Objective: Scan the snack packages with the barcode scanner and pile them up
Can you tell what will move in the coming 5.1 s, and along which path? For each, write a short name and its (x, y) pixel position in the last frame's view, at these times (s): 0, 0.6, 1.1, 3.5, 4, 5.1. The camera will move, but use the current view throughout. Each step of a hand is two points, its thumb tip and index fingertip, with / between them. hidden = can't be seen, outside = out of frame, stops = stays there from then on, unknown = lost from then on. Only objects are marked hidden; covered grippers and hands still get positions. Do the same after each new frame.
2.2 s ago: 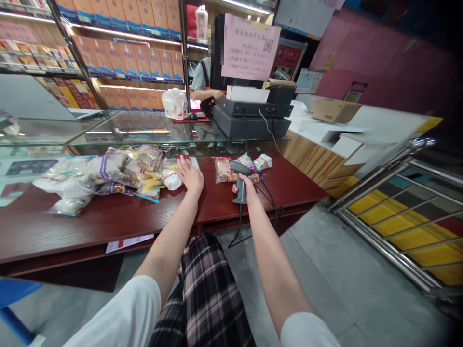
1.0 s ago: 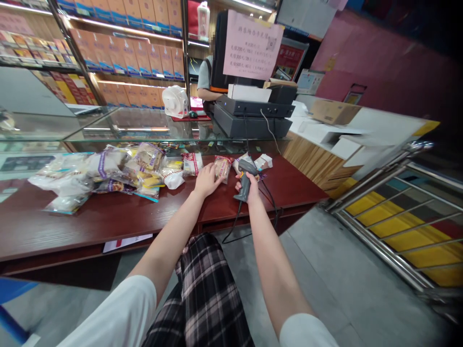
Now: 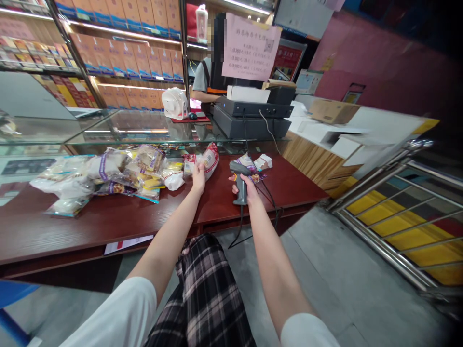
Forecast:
gray barcode scanner: (241, 181) (241, 181) (243, 180) (250, 170) (245, 177) (246, 180)
red and clear snack package: (208, 161) (210, 161) (179, 157) stops
purple and white snack package: (249, 165) (249, 165) (249, 165) (228, 172) (224, 175) (213, 175)
left hand: (201, 162)/(204, 161) (206, 165)/(206, 160) (200, 170)/(194, 155) (220, 178)/(215, 168) (219, 174)/(213, 166) (208, 177)/(211, 161)
right hand: (240, 174)/(235, 176) (240, 175)/(236, 177) (242, 174)/(238, 176) (244, 164)/(244, 166) (243, 172)/(241, 172) (244, 171)/(240, 175)

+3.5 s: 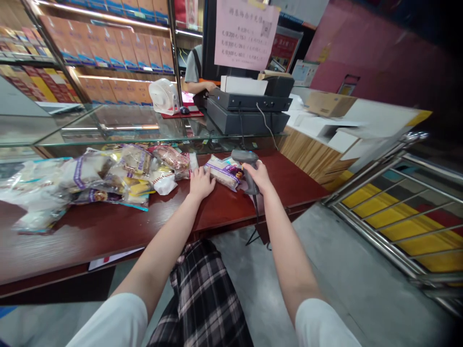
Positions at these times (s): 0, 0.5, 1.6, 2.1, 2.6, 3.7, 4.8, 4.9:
gray barcode scanner: (248, 170) (243, 177) (244, 181) (246, 178) (246, 178) (253, 175) stops
purple and white snack package: (224, 173) (220, 176) (207, 176) (190, 152) (178, 157) (172, 163) stops
left hand: (216, 179)/(210, 168) (215, 174)/(208, 166) (202, 179)/(205, 160) (197, 170)/(195, 150) (205, 172)/(200, 163) (229, 176)/(227, 168) (213, 162)/(215, 163) (211, 161)/(216, 162)
right hand: (242, 163)/(241, 165) (240, 171)/(238, 172) (241, 171)/(237, 175) (244, 170)/(238, 171) (243, 170)/(238, 173) (254, 168)/(249, 169) (252, 167)/(247, 170) (251, 168)/(245, 171)

